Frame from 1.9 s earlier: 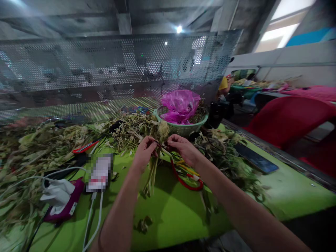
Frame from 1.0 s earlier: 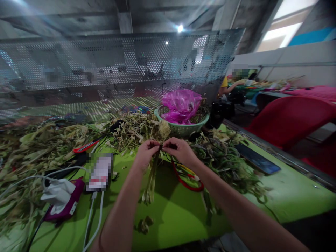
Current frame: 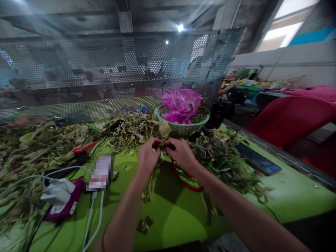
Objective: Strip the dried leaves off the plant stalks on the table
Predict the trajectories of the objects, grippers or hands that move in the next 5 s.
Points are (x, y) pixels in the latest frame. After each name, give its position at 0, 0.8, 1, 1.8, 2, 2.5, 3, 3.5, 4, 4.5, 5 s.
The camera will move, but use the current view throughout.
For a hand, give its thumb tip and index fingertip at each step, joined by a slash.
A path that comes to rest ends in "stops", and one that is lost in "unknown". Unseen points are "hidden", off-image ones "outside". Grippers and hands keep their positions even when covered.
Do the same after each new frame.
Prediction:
bunch of pale green plant stalks: (158, 160) (159, 160) (159, 161) (158, 159) (158, 157) (156, 155) (155, 157) (157, 156) (154, 154) (152, 151) (150, 152)
left hand: (158, 149)/(162, 144) (162, 149)/(164, 144) (161, 150)/(163, 147) (155, 146)/(156, 146) (151, 144)/(150, 146) (150, 138)/(147, 141) (150, 139)/(149, 141) (163, 143)/(162, 143) (160, 143)/(159, 144) (158, 142)/(156, 146) (154, 141)/(153, 145)
right hand: (167, 149)/(164, 148) (165, 147)/(164, 148) (165, 147)/(164, 147) (168, 148)/(164, 145) (172, 147)/(170, 149) (171, 141)/(174, 143) (163, 144)/(165, 145) (164, 144)/(163, 143) (170, 140)/(169, 139) (184, 138)/(183, 132) (191, 177)/(181, 167)

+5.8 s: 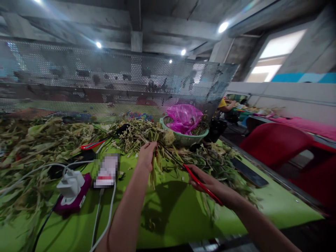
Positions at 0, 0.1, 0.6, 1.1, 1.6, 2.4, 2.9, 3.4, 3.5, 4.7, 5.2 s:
bunch of pale green plant stalks: (155, 154) (156, 155) (158, 157) (158, 156) (159, 156) (159, 152) (174, 142) (171, 135) (170, 135) (158, 136) (170, 140)
scissors with red and yellow handles: (193, 176) (191, 174) (182, 170) (180, 169) (180, 169) (185, 183) (189, 178) stops
left hand: (158, 143)/(156, 145) (158, 143)/(156, 145) (162, 143)/(160, 145) (162, 143)/(160, 145) (161, 143)/(159, 145) (149, 137)/(148, 137) (163, 145)/(158, 143) (169, 149)/(168, 152) (168, 147)/(167, 151) (159, 142)/(159, 146) (171, 147)/(172, 150)
right hand: (190, 182)/(182, 167) (187, 178)/(179, 167) (179, 164)/(170, 164) (176, 160)/(169, 163) (176, 160)/(170, 164) (188, 183)/(178, 172) (180, 140)/(176, 142) (173, 133)/(174, 139) (173, 131)/(173, 138) (169, 150)/(165, 148) (167, 144)/(171, 149)

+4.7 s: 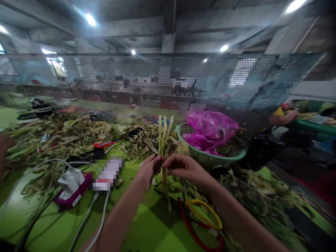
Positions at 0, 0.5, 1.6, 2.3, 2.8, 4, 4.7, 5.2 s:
bunch of pale green plant stalks: (162, 148) (176, 157) (179, 168) (160, 170) (167, 162) (170, 162) (161, 157) (159, 158)
left hand: (162, 156)/(163, 160) (174, 167)/(177, 171) (180, 174)/(182, 179) (172, 168)/(168, 171) (164, 157)/(169, 163) (172, 163)/(175, 167) (160, 154)/(164, 153) (161, 155)/(163, 158)
right hand: (171, 171)/(167, 167) (172, 161)/(177, 169) (168, 159)/(175, 163) (163, 174)/(158, 177) (175, 157)/(173, 153) (175, 153)/(175, 158) (173, 159)/(172, 157) (161, 173)/(165, 178)

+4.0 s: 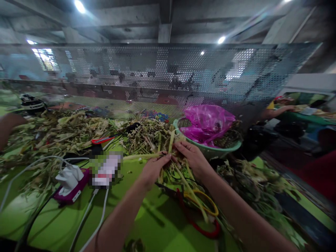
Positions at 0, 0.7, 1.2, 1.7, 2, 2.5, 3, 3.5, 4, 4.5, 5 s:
bunch of pale green plant stalks: (169, 155) (160, 151) (158, 151) (164, 157) (161, 154) (160, 154) (158, 153) (159, 156) (167, 148) (169, 149) (161, 148)
left hand: (171, 156)/(174, 159) (159, 147)/(163, 146) (161, 149)/(162, 152) (168, 160)/(169, 160) (161, 150)/(164, 147) (159, 148)/(160, 146) (159, 148)/(159, 146) (161, 150)/(161, 146) (169, 154)/(169, 150) (169, 156)/(168, 151) (162, 152)/(160, 152)
right hand: (174, 146)/(174, 151) (172, 152)/(171, 150) (161, 165)/(164, 170) (165, 167)/(160, 169) (171, 152)/(172, 151) (174, 148)/(176, 141) (167, 161)/(159, 157) (167, 164)/(158, 161) (170, 152)/(170, 154) (169, 154)/(175, 148) (169, 157)/(167, 149)

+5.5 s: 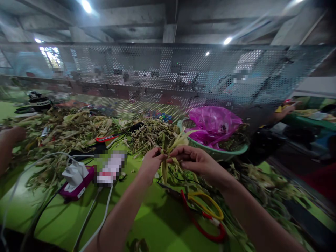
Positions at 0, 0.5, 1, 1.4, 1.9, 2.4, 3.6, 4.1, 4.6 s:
left hand: (168, 154)/(168, 154) (175, 160)/(176, 156) (170, 154)/(171, 153) (173, 155)/(172, 155) (172, 154)/(170, 153) (171, 154)/(172, 155) (169, 161)/(168, 162) (172, 164)/(169, 166) unknown
right hand: (180, 164)/(172, 156) (178, 149)/(177, 148) (178, 151)/(178, 147) (178, 156)/(172, 154) (177, 159)/(173, 159) (181, 147)/(176, 147) (174, 158)/(175, 161) (176, 160)/(168, 158) (171, 162)/(163, 157)

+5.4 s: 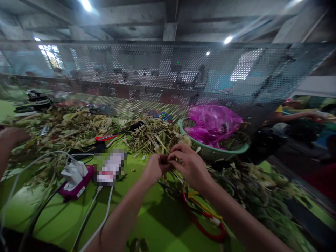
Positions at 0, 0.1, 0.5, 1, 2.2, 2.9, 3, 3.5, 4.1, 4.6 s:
bunch of pale green plant stalks: (166, 155) (165, 154) (163, 152) (165, 152) (161, 149) (167, 153) (169, 152) (165, 152) (177, 156) (174, 156)
left hand: (180, 166)/(173, 165) (175, 159)/(171, 159) (165, 149)/(160, 152) (170, 151)/(168, 149) (163, 147)/(163, 146) (170, 152)/(169, 150) (170, 153)/(169, 151) (169, 153)/(167, 152) (178, 161)/(180, 159) (184, 165)/(184, 166)
right hand: (173, 159)/(169, 159) (173, 156)/(168, 153) (161, 170)/(161, 166) (168, 164)/(168, 163) (185, 144)/(189, 138) (177, 148)/(177, 151) (178, 147)/(179, 150) (181, 148)/(182, 142) (178, 148)/(182, 152) (173, 154)/(173, 155)

